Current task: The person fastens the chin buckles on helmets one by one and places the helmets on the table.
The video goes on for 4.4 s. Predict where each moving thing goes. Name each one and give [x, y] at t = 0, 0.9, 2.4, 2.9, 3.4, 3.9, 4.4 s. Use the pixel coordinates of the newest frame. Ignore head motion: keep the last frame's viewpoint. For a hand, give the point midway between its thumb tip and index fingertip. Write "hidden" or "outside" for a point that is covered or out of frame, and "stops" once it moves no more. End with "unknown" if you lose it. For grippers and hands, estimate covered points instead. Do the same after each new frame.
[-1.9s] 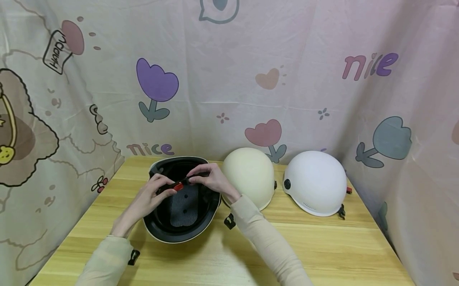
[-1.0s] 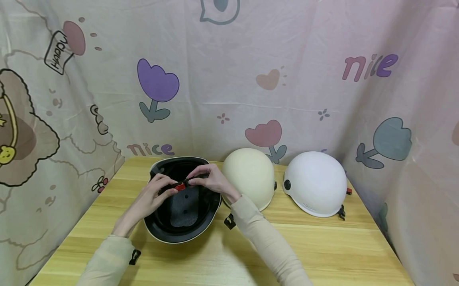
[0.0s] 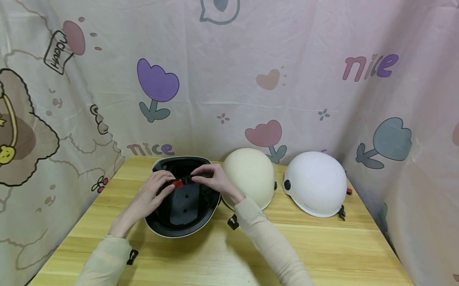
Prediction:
pale gray helmet with black lining: [182, 196] [181, 193] [178, 192] [176, 191] stops
left hand: [169, 187] [152, 183] [138, 176] [136, 174] stops
right hand: [186, 178] [197, 180] [202, 173] [199, 175] [198, 178] stops

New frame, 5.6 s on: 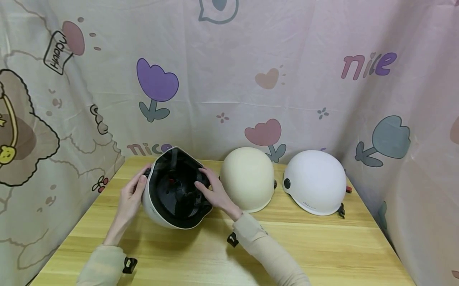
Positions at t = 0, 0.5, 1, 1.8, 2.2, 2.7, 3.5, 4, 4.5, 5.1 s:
pale gray helmet with black lining: [178, 188] [181, 188] [183, 189] [186, 188] [188, 188] [189, 188] [186, 188] [180, 188] [175, 188] [175, 187]
left hand: [140, 172] [146, 171] [153, 171] [160, 171] [162, 171] [164, 170] [165, 170] [162, 169] stops
right hand: [192, 176] [177, 173] [172, 170] [172, 167] [173, 167] [172, 167] [176, 166] [179, 165] [187, 164] [192, 164]

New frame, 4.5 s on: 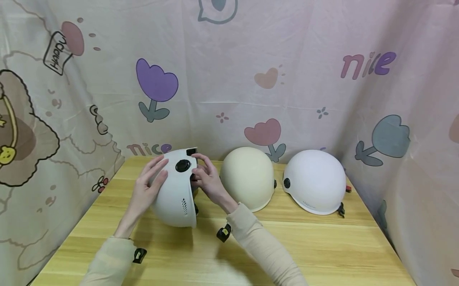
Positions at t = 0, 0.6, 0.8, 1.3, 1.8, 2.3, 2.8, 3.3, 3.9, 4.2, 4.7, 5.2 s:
left hand: [160, 167] [161, 166] [161, 166] [161, 165] [165, 167] [165, 167] [162, 169] [165, 172] [165, 173] [166, 173] [165, 176] [162, 174]
right hand: [186, 164] [191, 163] [194, 164] [199, 165] [198, 163] [191, 165] [194, 167] [192, 170] [188, 174] [187, 174] stops

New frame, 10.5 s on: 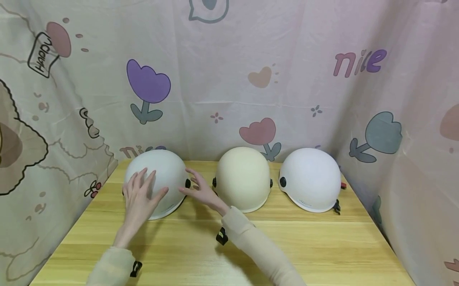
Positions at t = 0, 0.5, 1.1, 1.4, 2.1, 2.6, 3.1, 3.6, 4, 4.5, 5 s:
left hand: [154, 182] [159, 186] [177, 188] [193, 187] [216, 184] [218, 181] [217, 180] [216, 181] [217, 181] [216, 181] [213, 183]
right hand: [178, 179] [189, 178] [209, 179] [226, 179] [256, 179] stops

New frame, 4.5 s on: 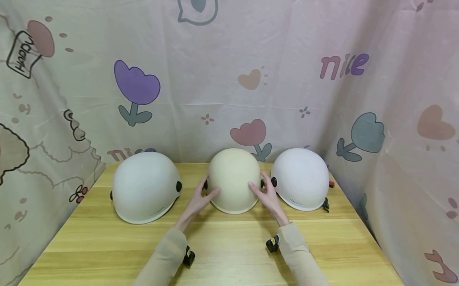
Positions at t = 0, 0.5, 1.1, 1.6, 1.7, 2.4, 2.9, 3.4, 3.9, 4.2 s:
cream helmet: [234, 180] [233, 182] [231, 184] [229, 185] [230, 186] [227, 188] stops
left hand: [207, 183] [204, 185] [202, 186] [200, 188] [200, 188] [198, 187] [196, 186] [194, 186] [193, 185] [190, 184]

